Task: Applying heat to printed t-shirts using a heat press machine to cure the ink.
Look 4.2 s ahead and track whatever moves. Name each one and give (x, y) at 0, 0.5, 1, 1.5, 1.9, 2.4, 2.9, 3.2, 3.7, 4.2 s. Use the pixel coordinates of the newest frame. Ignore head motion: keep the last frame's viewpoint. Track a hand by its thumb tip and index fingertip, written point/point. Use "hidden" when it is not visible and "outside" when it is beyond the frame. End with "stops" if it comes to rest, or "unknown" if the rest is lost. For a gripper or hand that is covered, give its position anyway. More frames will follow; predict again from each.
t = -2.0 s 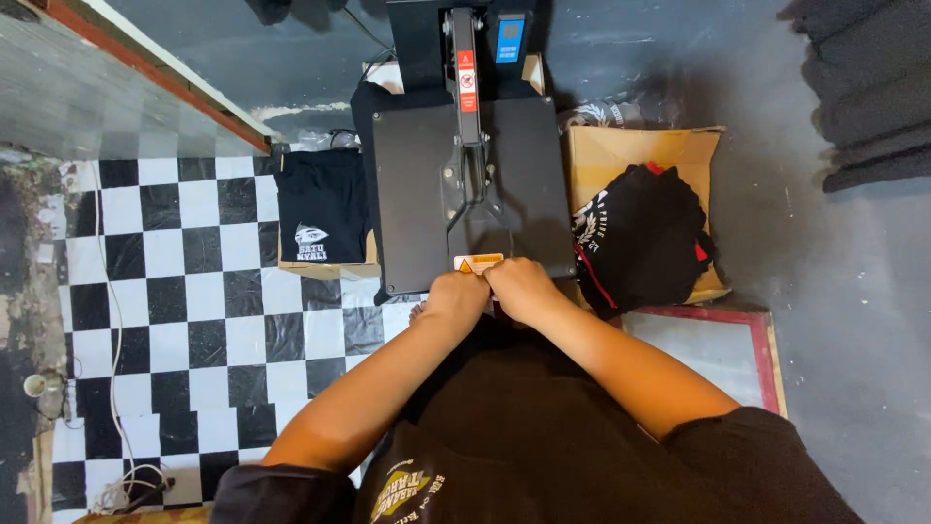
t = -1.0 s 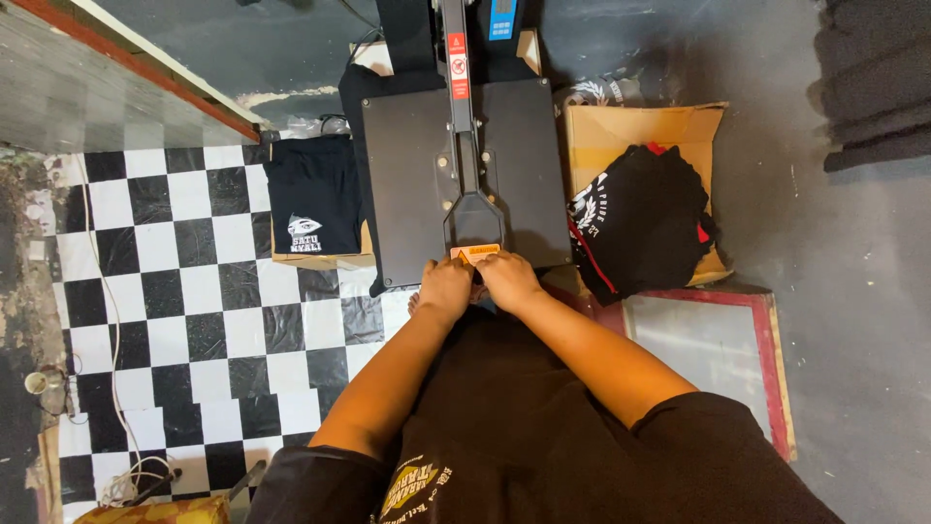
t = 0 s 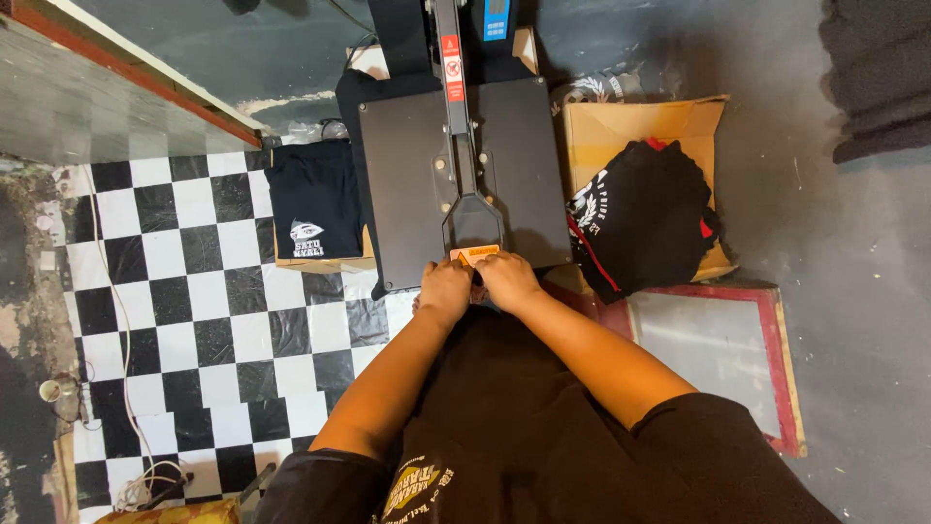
black heat press upper platen with lever handle: (464, 180) (465, 183) (464, 183) (462, 183) (463, 187) (455, 184) (462, 158) (456, 143) (454, 152) (438, 133)
left hand: (460, 282)/(462, 280) (460, 281)/(464, 278) (459, 284)/(463, 279) (456, 292)/(461, 273) (460, 289)/(460, 279) (459, 301)/(461, 281) (424, 127)/(378, 89) (392, 29)/outside (389, 42)/(351, 4) (391, 185)/(324, 128)
right hand: (488, 275)/(483, 272) (488, 280)/(484, 276) (488, 280)/(483, 275) (489, 291)/(480, 272) (490, 293)/(484, 278) (489, 294)/(487, 275) (476, 120)/(501, 71) (450, 16)/outside (445, 30)/outside (491, 164)/(520, 104)

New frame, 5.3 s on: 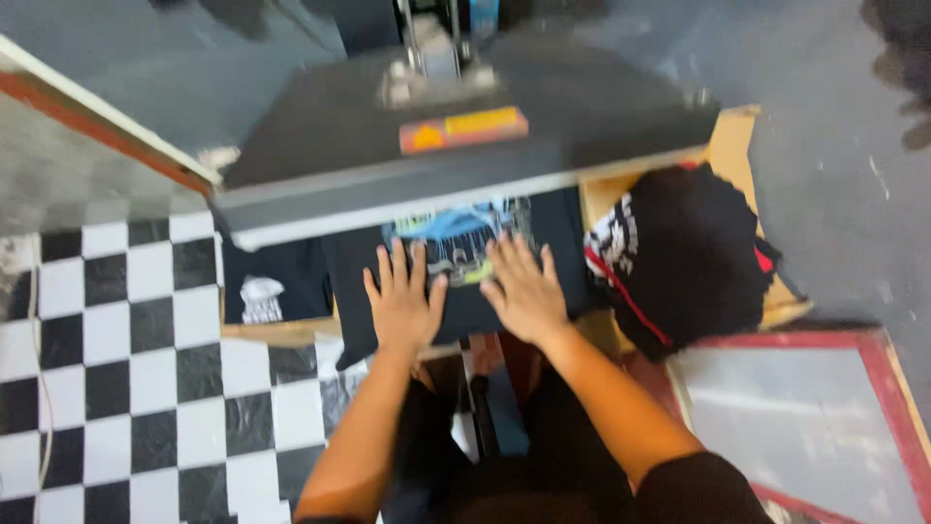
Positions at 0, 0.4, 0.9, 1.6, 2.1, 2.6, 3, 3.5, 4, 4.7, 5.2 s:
black Metallica print t-shirt: (458, 255) (452, 252) (450, 247) (459, 313) (466, 319) stops
left hand: (442, 279)/(417, 243) (368, 344)/(333, 323) (363, 354)/(340, 347) (363, 461)/(342, 450) (444, 381)/(434, 348) (459, 370)/(441, 329) (457, 369)/(440, 328) (469, 378)/(440, 327) stops
right hand: (484, 284)/(493, 242) (553, 317)/(583, 288) (559, 311)/(588, 298) (576, 418)/(591, 402) (537, 369)/(546, 333) (505, 367)/(522, 324) (518, 360)/(528, 317) (499, 374)/(518, 338) (511, 370)/(515, 334) (516, 374)/(519, 341) (516, 377)/(519, 342)

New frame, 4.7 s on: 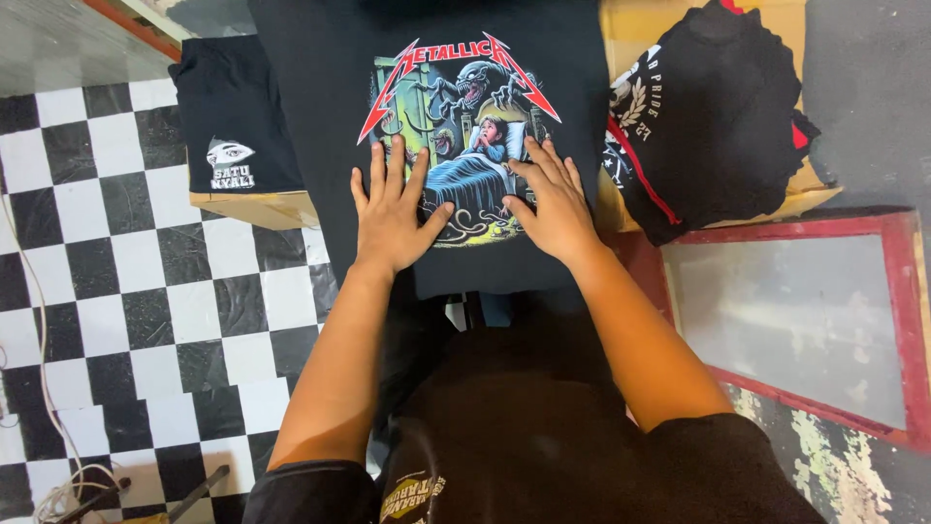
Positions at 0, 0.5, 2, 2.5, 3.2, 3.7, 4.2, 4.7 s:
left hand: (451, 208)/(423, 150) (452, 212)/(425, 156) (451, 213)/(424, 158) (451, 213)/(425, 158) (442, 214)/(416, 168) (421, 245)/(401, 202) (414, 244)/(397, 198) (435, 215)/(425, 165)
right hand: (508, 202)/(512, 167) (509, 206)/(512, 167) (507, 209)/(511, 170) (503, 206)/(508, 167) (491, 202)/(504, 156) (522, 212)/(534, 167) (517, 215)/(529, 167) (509, 213)/(512, 163)

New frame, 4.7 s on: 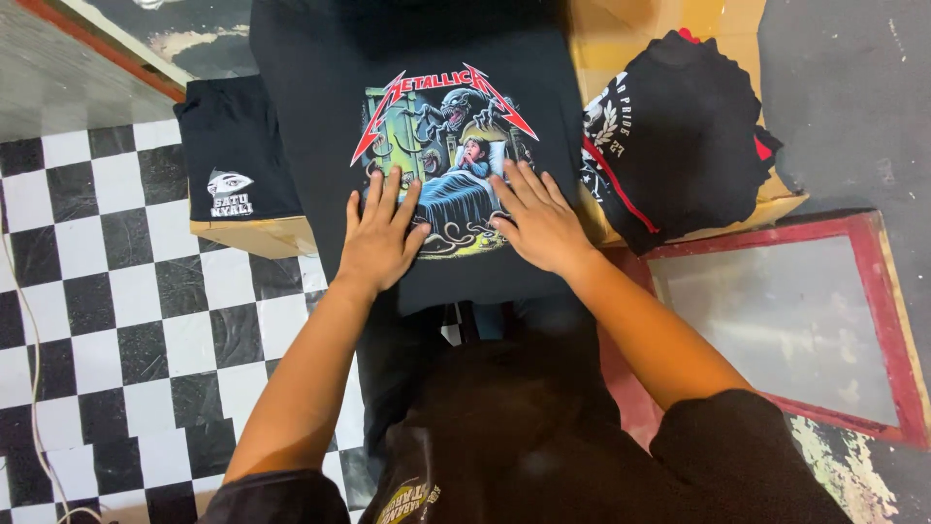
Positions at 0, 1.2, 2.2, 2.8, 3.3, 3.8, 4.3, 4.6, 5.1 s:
black Metallica print t-shirt: (439, 160) (439, 160) (439, 160) (439, 160) (439, 160) (441, 154) (432, 128) (423, 86) (424, 83)
left hand: (425, 227)/(415, 181) (437, 245)/(421, 203) (437, 249)/(419, 208) (419, 191)/(399, 152) (385, 203)/(350, 168) (373, 312)/(322, 270) (362, 289)/(316, 250) (358, 234)/(307, 191) (358, 229)/(307, 185)
right hand: (494, 224)/(496, 178) (474, 232)/(479, 189) (412, 183)/(412, 135) (481, 156)/(500, 111) (530, 238)/(537, 198) (559, 285)/(591, 228) (569, 257)/(592, 207) (556, 188)/(578, 137) (556, 184)/(579, 132)

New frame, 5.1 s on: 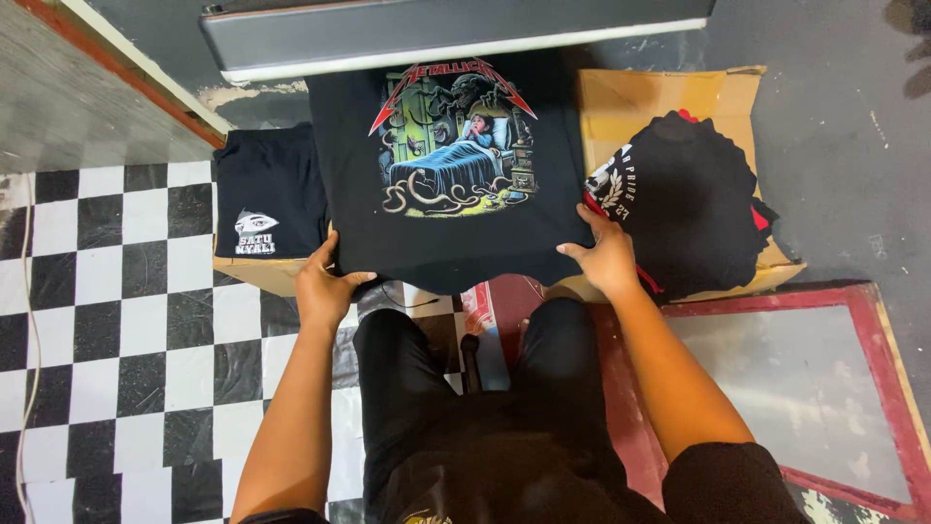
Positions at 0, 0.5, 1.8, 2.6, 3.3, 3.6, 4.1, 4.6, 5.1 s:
black heat press upper platen with lever handle: (458, 29) (458, 29) (458, 29) (458, 29) (458, 29) (448, 39) (458, 55) (449, 76) (460, 174)
black Metallica print t-shirt: (452, 156) (455, 152) outside outside outside outside outside hidden hidden
left hand: (375, 277)/(333, 234) (376, 274)/(334, 232) (455, 215)/(440, 187) outside unknown
right hand: (560, 248)/(582, 204) (561, 250)/(583, 204) (509, 193)/(511, 163) outside unknown

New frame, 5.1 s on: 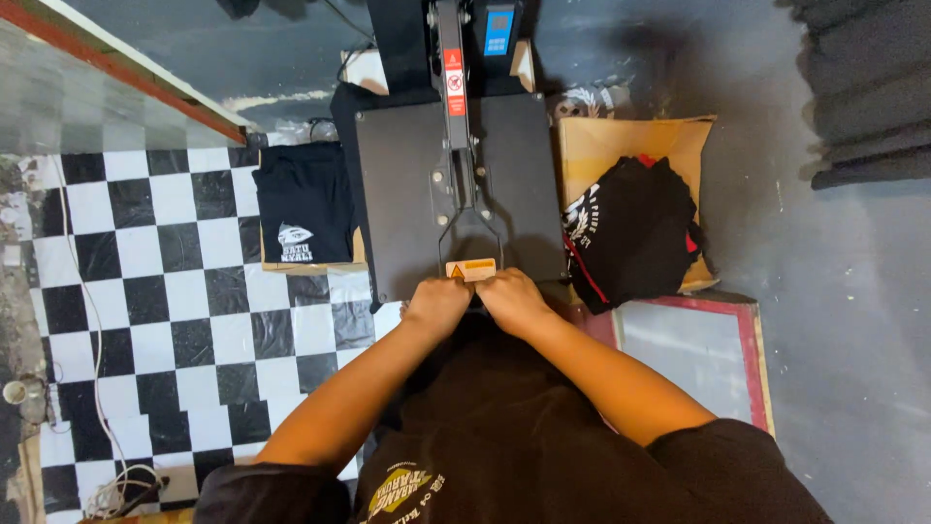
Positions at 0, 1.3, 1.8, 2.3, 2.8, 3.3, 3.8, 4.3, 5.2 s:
left hand: (453, 300)/(456, 296) (455, 292)/(457, 286) (454, 294)/(457, 286) (453, 295)/(459, 285) (453, 296)/(458, 286) (452, 299)/(456, 287) (467, 317)/(469, 296) (474, 220)/(440, 178) (435, 112)/(397, 44)
right hand: (491, 298)/(486, 293) (488, 290)/(477, 281) (488, 291)/(478, 284) (485, 291)/(478, 286) (484, 290)/(476, 285) (489, 298)/(476, 285) (493, 313)/(490, 296) (520, 215)/(533, 178) (506, 110)/(538, 44)

